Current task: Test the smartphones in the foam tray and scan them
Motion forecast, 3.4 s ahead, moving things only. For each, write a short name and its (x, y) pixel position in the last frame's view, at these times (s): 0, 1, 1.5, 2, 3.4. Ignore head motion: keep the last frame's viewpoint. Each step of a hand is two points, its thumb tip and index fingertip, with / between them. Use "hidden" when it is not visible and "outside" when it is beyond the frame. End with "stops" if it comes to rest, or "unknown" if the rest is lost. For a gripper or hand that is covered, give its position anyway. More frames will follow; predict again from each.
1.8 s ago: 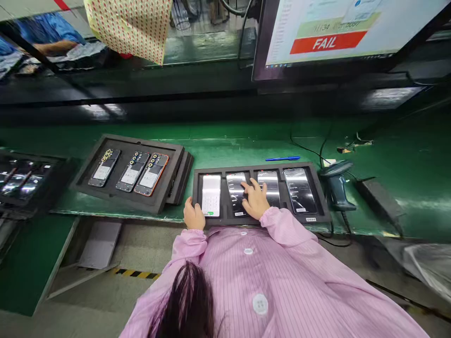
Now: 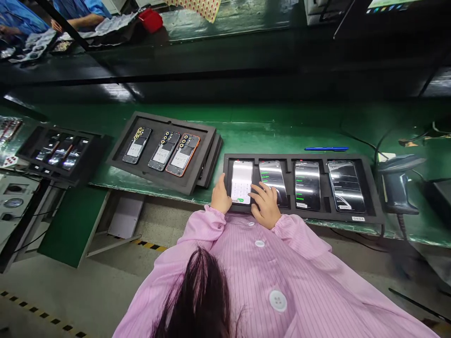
left hand: (226, 197)/(223, 174) (226, 200)/(223, 188) stops
right hand: (255, 204)/(248, 197) (248, 199)/(247, 197) (247, 198)/(247, 199) (248, 197)/(248, 198) (241, 201)/(239, 198)

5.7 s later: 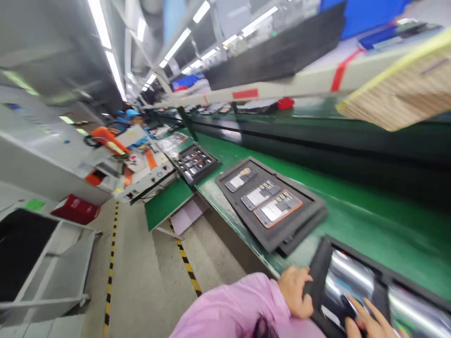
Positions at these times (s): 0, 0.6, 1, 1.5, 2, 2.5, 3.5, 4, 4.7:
black foam tray with four face-up phones: (391, 302) (391, 302) (391, 302) (391, 302) (391, 302) (391, 302) (391, 302) (391, 302) outside
left hand: (312, 300)/(314, 277) (306, 289)/(309, 274) (306, 289)/(309, 274) (306, 289)/(310, 275) (306, 289)/(310, 274) (307, 290)/(310, 275) (307, 292)/(311, 276) (308, 291)/(311, 275) (301, 283)/(304, 268)
right hand: (339, 311)/(336, 303) (352, 316)/(352, 326) (341, 311)/(345, 320) (349, 314)/(354, 329) (352, 316)/(359, 332) (357, 304)/(359, 305) (367, 318)/(374, 327) (360, 316)/(360, 319) unknown

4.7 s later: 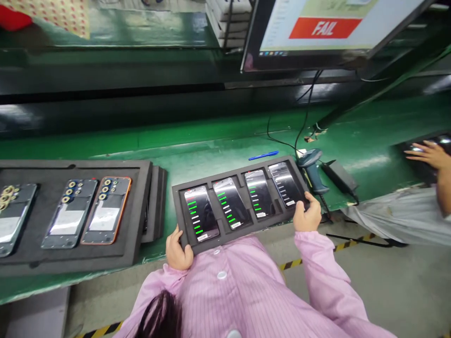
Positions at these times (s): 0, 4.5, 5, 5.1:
black foam tray with four face-up phones: (244, 200) (380, 152) stops
black foam tray with three face-down phones: (62, 216) (254, 196) (254, 202) (254, 202)
right hand: (299, 202)/(303, 195) (293, 201)/(288, 200) (300, 174)/(314, 168) (298, 172)/(309, 167)

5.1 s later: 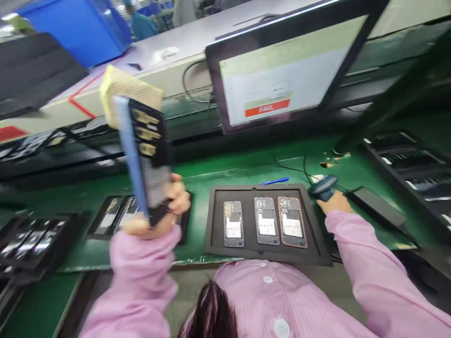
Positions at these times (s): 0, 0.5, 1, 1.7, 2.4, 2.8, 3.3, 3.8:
light-blue-edged smartphone: (144, 160) (246, 197) (240, 186) (229, 205) (223, 184) stops
handheld barcode scanner: (326, 192) (348, 229) (305, 251) (314, 192) (279, 237) stops
left hand: (133, 223)/(173, 175) (246, 215)/(250, 196) (224, 189)/(254, 183) (217, 196)/(236, 191) (205, 177)/(233, 170) (206, 179)/(233, 170) (209, 179)/(237, 171) (210, 179)/(237, 171)
right hand: (313, 198)/(328, 193) (336, 232)/(330, 223) (308, 275)/(290, 254) (308, 202)/(311, 201) (279, 252)/(272, 242) (279, 253)/(270, 238) (280, 255)/(273, 241) (281, 257)/(274, 242)

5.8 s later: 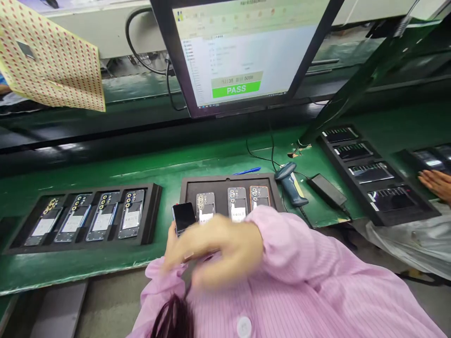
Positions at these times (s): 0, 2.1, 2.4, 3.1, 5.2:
light-blue-edged smartphone: (185, 222) (190, 218) (189, 220) (186, 228) (224, 210)
blue pen: (247, 171) (234, 166) (233, 165) (216, 178) (305, 264)
left hand: (177, 220)/(196, 219) (174, 210)/(196, 200) (172, 213)/(196, 201) (165, 222)/(197, 207) (214, 189)/(246, 206)
right hand: (204, 222)/(195, 210) (235, 168)/(237, 168) (235, 169)/(234, 173) (211, 187)/(211, 192) (267, 251)/(267, 258)

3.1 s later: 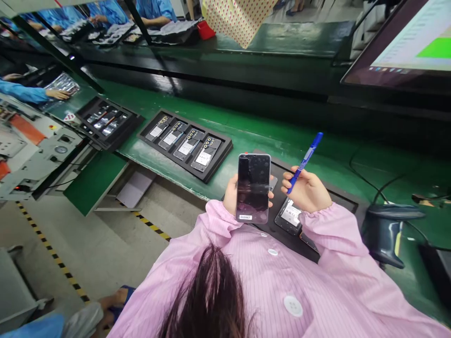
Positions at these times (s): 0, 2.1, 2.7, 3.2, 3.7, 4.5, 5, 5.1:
light-blue-edged smartphone: (253, 189) (317, 198) (307, 200) (302, 195) (236, 180) (255, 186) (254, 181) (255, 181)
blue pen: (305, 162) hidden hidden hidden (367, 261) (356, 246) (369, 259) (370, 260)
left hand: (240, 173)/(271, 178) (320, 171)/(349, 211) (297, 170)/(340, 207) (297, 167)/(335, 194) (233, 166)/(248, 179) (254, 173)/(265, 185) (257, 169)/(254, 174) (258, 172)/(255, 175)
right hand: (297, 168)/(291, 173) (366, 272)/(359, 277) (315, 253)/(319, 282) (373, 288)/(352, 289) (338, 235)/(334, 226) (331, 231)/(324, 224) (337, 238)/(329, 230) (338, 237)/(327, 232)

